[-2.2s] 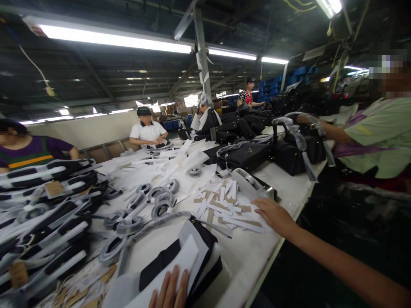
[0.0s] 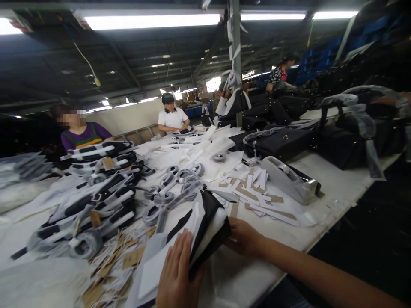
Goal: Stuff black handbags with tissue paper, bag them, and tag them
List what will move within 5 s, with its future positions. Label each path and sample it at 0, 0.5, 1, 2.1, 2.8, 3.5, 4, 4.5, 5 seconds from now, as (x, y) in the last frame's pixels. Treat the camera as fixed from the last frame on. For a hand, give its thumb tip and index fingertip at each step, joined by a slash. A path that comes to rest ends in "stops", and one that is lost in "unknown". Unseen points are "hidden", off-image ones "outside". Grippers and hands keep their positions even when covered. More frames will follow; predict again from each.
black handbag with white protective padding: (186, 240) (190, 236) (188, 232) (190, 247) (211, 260) stops
translucent tissue strip: hidden (217, 260) (208, 264) hidden (213, 217) (209, 226) (222, 251) (209, 212) (202, 209)
left hand: (193, 257)/(187, 237) (188, 256)/(179, 237) (185, 258)/(175, 238) (207, 262)/(213, 242) (232, 276)/(237, 263) (233, 280)/(238, 265) (234, 274)/(237, 265) (233, 270)/(236, 262) unknown
right hand: (222, 236)/(217, 238) (223, 221)/(221, 226) (218, 208)/(207, 195) (245, 265)/(240, 269) (205, 213)/(205, 208) (211, 221)/(213, 220) (216, 235)/(211, 224) (206, 206)/(207, 208) (198, 198)/(203, 199)

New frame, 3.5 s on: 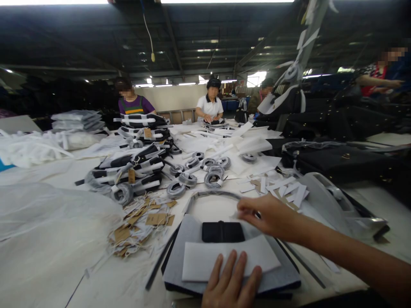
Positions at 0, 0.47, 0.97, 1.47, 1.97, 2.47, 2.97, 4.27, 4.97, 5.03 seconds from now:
black handbag with white protective padding: (230, 255) (228, 252) (229, 251) (228, 252) (228, 252) (226, 254) (227, 254) (229, 252) (227, 246) (228, 247)
translucent tissue strip: (247, 221) (245, 249) (234, 207) (231, 201) (247, 224) (259, 249) (264, 248) (255, 251) (261, 247) (263, 247)
left hand: (252, 281)/(259, 270) (254, 277)/(258, 270) (253, 273)/(256, 266) unknown
right hand: (241, 216)/(242, 216) (236, 231)/(232, 219) (229, 200)/(229, 202) (224, 189)/(227, 192) (243, 214)/(245, 215) (265, 264)/(261, 268) (277, 289)/(262, 284) (243, 227)/(242, 231) outside outside

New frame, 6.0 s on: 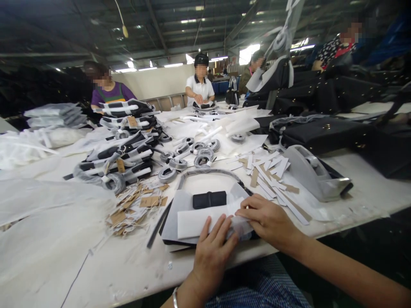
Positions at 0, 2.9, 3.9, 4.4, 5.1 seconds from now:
left hand: (233, 239)/(237, 236) (234, 238)/(241, 226) stops
right hand: (247, 213)/(237, 217) (355, 206)/(349, 205) (236, 211)/(238, 210) (234, 212)/(236, 197) (235, 215)/(218, 191)

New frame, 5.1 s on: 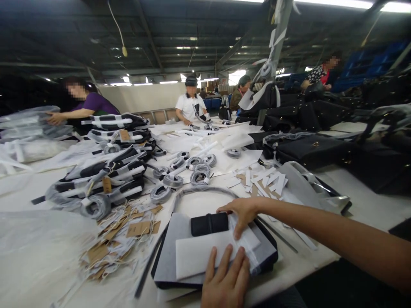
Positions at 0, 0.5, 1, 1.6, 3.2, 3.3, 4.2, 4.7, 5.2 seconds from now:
black handbag with white protective padding: (215, 246) (217, 248) (212, 245) (222, 232) (211, 219) (211, 218) (207, 202) (194, 193) (200, 195)
translucent tissue strip: (249, 250) (253, 253) (247, 251) (247, 234) (234, 200) (233, 199) (224, 185) (207, 172) (213, 174)
translucent tissue strip: hidden hidden hidden hidden (358, 230) (309, 247) (244, 240) (219, 238) (229, 226)
left hand: (248, 272)/(250, 261) (249, 278)/(251, 262) (196, 277)/(208, 255) (189, 266)/(202, 247) (194, 253)/(201, 237) (193, 252)/(199, 235) (181, 247)/(179, 221) (176, 231)/(166, 210) (180, 231)/(172, 210)
right hand: (240, 243)/(218, 212) (232, 213)/(225, 205) (256, 263)/(236, 240) (237, 294)/(228, 281) (342, 222)/(331, 220) (313, 248)/(304, 251) (213, 239)/(206, 238) (233, 252)/(225, 229) (233, 265)/(226, 235)

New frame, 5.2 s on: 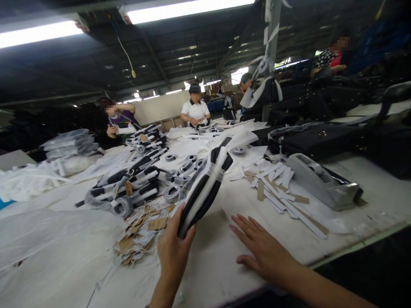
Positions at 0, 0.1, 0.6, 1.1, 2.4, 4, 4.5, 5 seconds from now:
black handbag with white protective padding: (204, 190) (205, 191) (204, 191) (213, 191) (274, 236) (275, 232) hidden hidden
translucent tissue strip: (215, 171) (216, 172) (216, 173) (228, 172) hidden (307, 228) hidden hidden
translucent tissue strip: (234, 218) (236, 217) (244, 221) (251, 242) (236, 201) (252, 221) (233, 194) (236, 210)
left hand: (189, 222)/(181, 204) (189, 223)/(182, 204) (188, 223)/(180, 205) (195, 225)/(192, 206) (269, 268)/(275, 263) (269, 268)/(272, 261) unknown
right hand: (240, 252)/(233, 226) (234, 244)/(232, 219) (234, 213)/(237, 199) (242, 225)/(233, 209) (230, 193)/(232, 191) (244, 209)/(242, 210) (229, 182)/(228, 183) (234, 200)/(234, 202)

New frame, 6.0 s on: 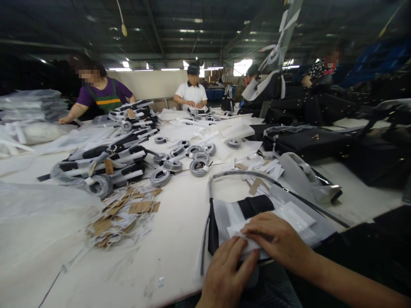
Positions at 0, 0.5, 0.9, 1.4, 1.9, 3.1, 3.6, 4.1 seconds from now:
black handbag with white protective padding: (266, 227) (268, 223) (269, 224) (267, 224) (259, 221) (255, 211) (254, 214) (251, 208)
translucent tissue strip: (299, 221) (299, 219) (300, 221) (299, 211) hidden (282, 207) (281, 207) (274, 203)
translucent tissue strip: (239, 229) (241, 230) (241, 225) (241, 230) (236, 226) (246, 265) (255, 257) (229, 219)
left hand: (248, 263)/(256, 252) (243, 263)/(248, 250) (245, 269)/(254, 255) (244, 267)/(253, 251) (244, 260)/(251, 249) (233, 241)/(241, 233) (235, 248)/(240, 235) (230, 251)/(234, 231)
right hand: (249, 231)/(244, 234) (260, 248)/(252, 248) (271, 260)/(258, 256) (238, 212)/(230, 203) (228, 206)/(221, 208) (263, 305)/(244, 296) (251, 240)/(238, 238) (230, 219)/(235, 221)

